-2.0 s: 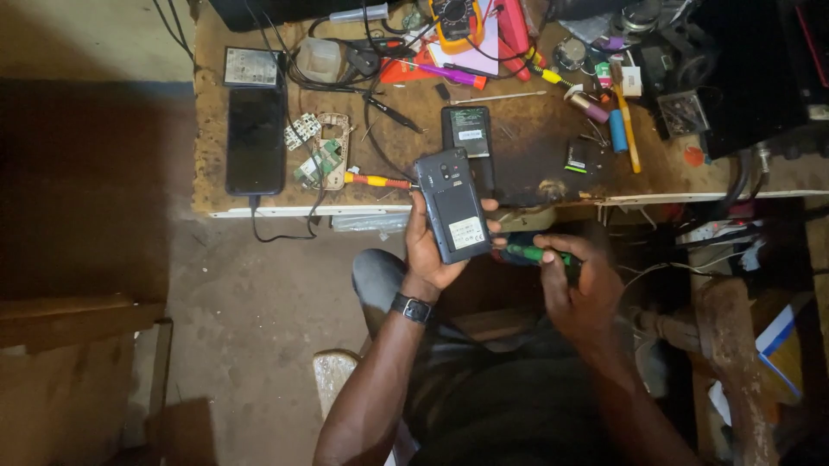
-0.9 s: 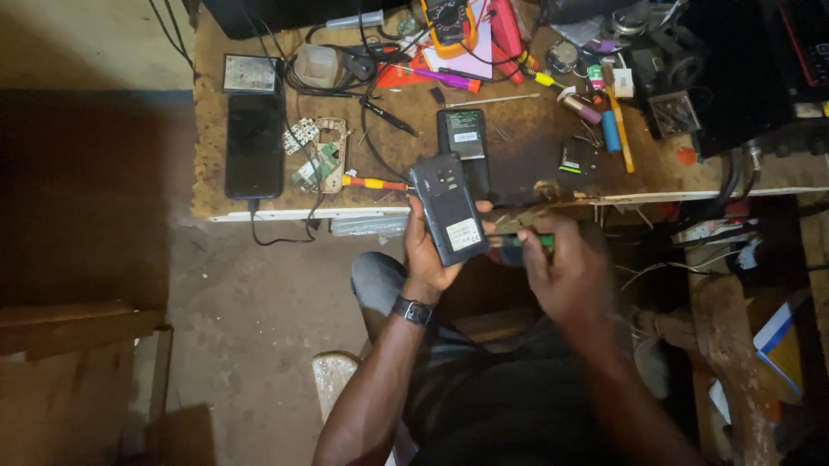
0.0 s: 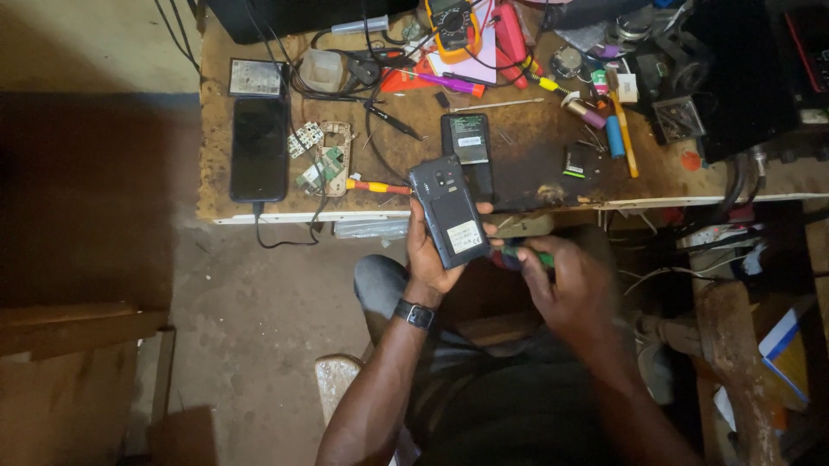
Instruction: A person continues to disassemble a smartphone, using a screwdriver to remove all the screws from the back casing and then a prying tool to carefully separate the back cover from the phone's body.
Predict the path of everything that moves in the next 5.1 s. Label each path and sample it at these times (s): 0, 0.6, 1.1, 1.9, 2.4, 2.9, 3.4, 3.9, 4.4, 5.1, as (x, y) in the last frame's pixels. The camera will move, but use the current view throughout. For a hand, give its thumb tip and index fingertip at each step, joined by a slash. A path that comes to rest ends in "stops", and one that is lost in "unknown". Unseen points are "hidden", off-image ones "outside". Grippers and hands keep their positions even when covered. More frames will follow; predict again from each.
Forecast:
right hand: (524, 258)/(532, 244) (524, 263)/(520, 247) (534, 254)/(540, 234) (529, 259)/(541, 245) (529, 260)/(539, 250) (543, 256)/(552, 252) (530, 252)/(537, 243) (532, 254)/(543, 246) (534, 255)/(545, 246) (525, 256)/(536, 242)

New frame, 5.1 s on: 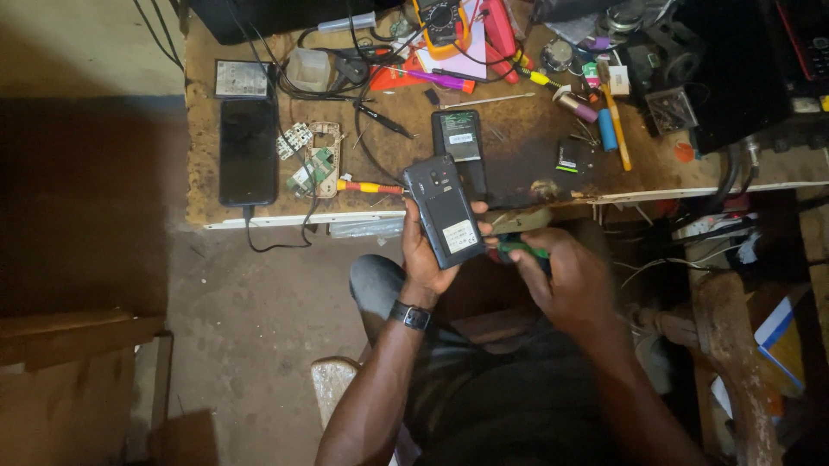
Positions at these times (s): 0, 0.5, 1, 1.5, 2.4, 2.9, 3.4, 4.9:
right hand: (518, 254)/(529, 239) (524, 256)/(536, 241) (526, 256)/(536, 244) (536, 243)/(548, 234) (525, 248)/(509, 238) (481, 239)/(484, 242) (471, 238)/(482, 242) (480, 239)/(478, 236)

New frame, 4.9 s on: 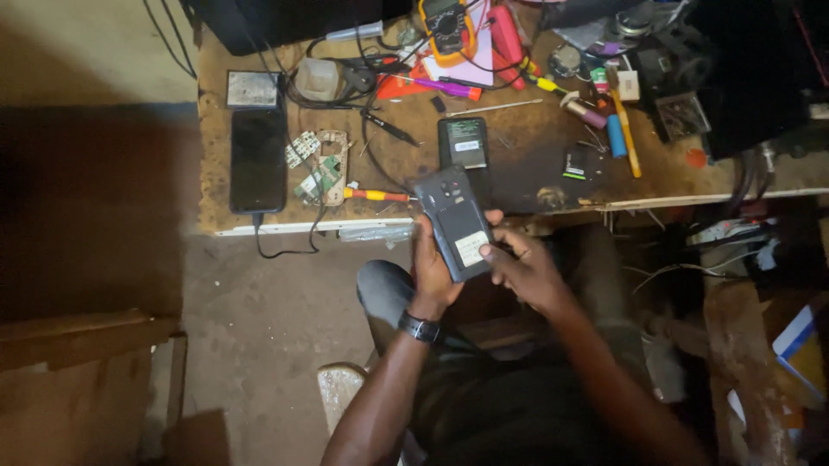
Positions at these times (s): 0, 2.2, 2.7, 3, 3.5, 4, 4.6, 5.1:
dark gray smartphone with white label: (455, 223) (544, 155) (553, 166) (542, 165) (512, 167) (459, 252) (457, 267) (447, 266)
green-handled screwdriver: hidden hidden hidden (573, 253) (537, 260) (541, 278) (547, 303) (546, 320)
right hand: (486, 247)/(484, 243) (565, 181)/(554, 179) (572, 187)/(557, 196) (559, 185)/(546, 191) (532, 191)/(525, 193) (482, 275)/(479, 268) (564, 278)/(553, 271) (555, 331)/(568, 314)

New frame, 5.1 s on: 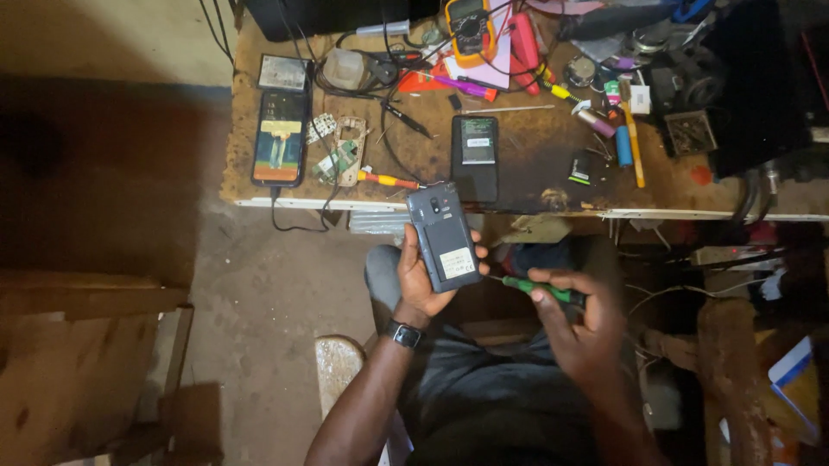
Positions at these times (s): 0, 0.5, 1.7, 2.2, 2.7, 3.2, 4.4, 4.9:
green-handled screwdriver: (530, 286) (493, 294) (497, 295) (496, 292) (494, 287) (497, 287) (495, 287) (490, 290)
right hand: (537, 297)/(550, 281) (499, 301)/(505, 284) (508, 297)/(509, 282) (491, 296)/(499, 286) (492, 290)/(505, 283) (488, 287)/(494, 283) (492, 296)/(494, 276) (489, 300)/(489, 282)

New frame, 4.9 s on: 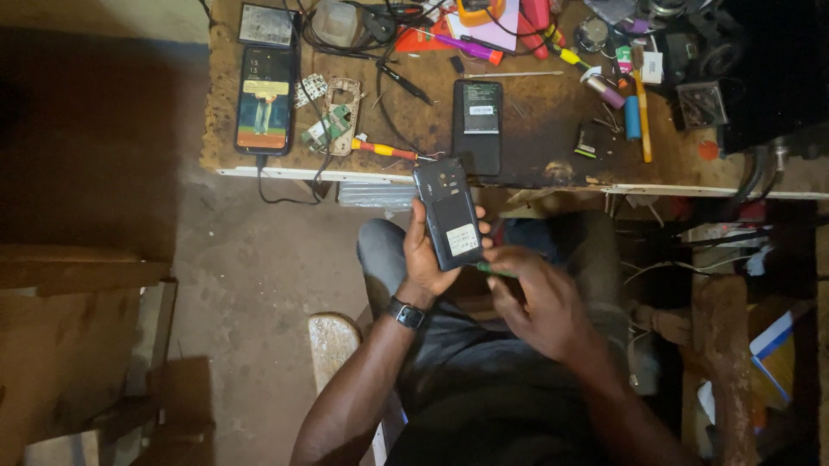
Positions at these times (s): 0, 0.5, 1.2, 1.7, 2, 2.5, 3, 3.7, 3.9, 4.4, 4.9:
dark gray smartphone with white label: (449, 214) (451, 214) (450, 213) (450, 213) (450, 214) (451, 214) (450, 214) (447, 196) (463, 183) (455, 175) (436, 179)
green-handled screwdriver: (494, 269) (492, 269) (499, 268) (496, 270) (495, 270) (502, 269) (510, 269) (525, 179) (516, 175) (510, 190) (526, 195)
left hand: (413, 200)/(476, 204) (416, 201)/(472, 201) (413, 200)/(475, 203) (415, 202)/(473, 202) (414, 201)/(472, 201) (416, 200)/(473, 201) (415, 200)/(472, 198) (416, 184)/(477, 172) (434, 168)/(489, 159) (423, 157)/(483, 150) (401, 170)/(458, 150)
right hand: (493, 280)/(492, 261) (499, 275)/(489, 260) (495, 276)/(493, 258) (499, 277)/(495, 260) (494, 282)/(496, 264) (502, 277)/(505, 257) (515, 284)/(520, 265) (540, 205)/(532, 193) (527, 199)/(515, 186) (524, 216)/(510, 208) (541, 220)/(533, 205)

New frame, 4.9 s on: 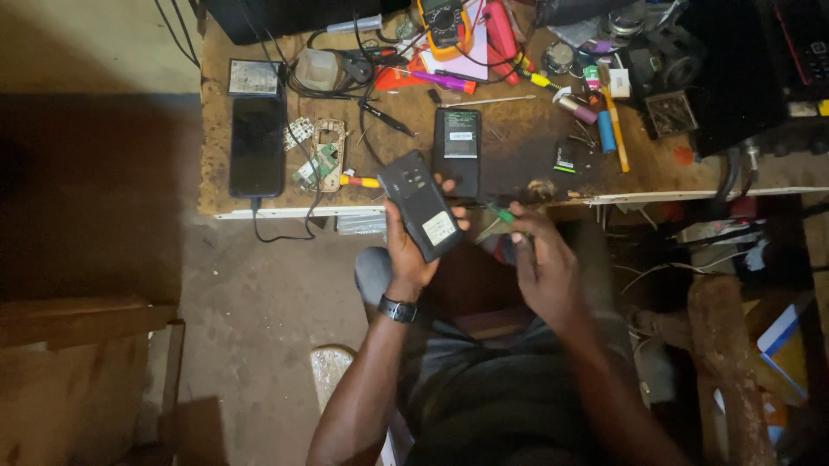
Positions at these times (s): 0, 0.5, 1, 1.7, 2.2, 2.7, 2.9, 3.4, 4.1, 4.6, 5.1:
dark gray smartphone with white label: (420, 206) (423, 208) (424, 210) (432, 212) (439, 218) (440, 219) stops
green-handled screwdriver: (504, 215) (508, 209) (504, 215) (519, 257) (517, 257) (513, 258) (510, 258) (506, 258) (508, 258) stops
left hand: (386, 200)/(438, 176) (397, 209)/(426, 182) (387, 207)/(440, 181) (395, 207)/(459, 187) (404, 210)/(469, 195) (405, 211)/(471, 196) (406, 211)/(472, 196) stops
right hand: (520, 237)/(511, 224) (524, 229)/(516, 218) (521, 234)/(514, 226) (529, 262)/(535, 254) (530, 262)/(535, 252) (525, 263)/(528, 250) (523, 263)/(527, 248) (521, 264)/(525, 248) (522, 265)/(525, 251) (526, 265)/(530, 251) (530, 265)/(533, 249)

